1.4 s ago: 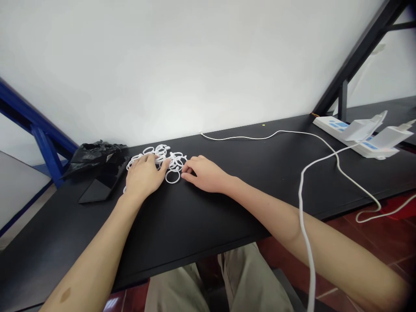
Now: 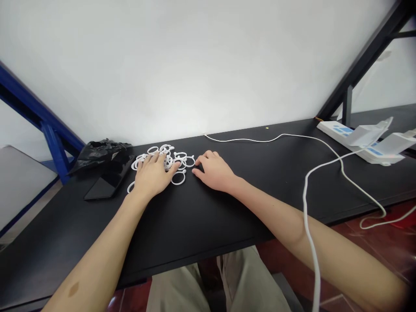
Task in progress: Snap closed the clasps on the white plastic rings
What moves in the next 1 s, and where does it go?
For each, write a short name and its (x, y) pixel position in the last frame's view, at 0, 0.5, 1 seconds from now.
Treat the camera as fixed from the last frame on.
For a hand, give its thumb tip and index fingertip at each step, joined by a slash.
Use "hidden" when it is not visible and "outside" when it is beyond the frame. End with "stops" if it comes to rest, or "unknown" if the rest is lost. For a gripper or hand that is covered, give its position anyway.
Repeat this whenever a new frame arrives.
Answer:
left hand: (178, 162)/(165, 154) (180, 164)/(167, 154) (163, 154)/(163, 154)

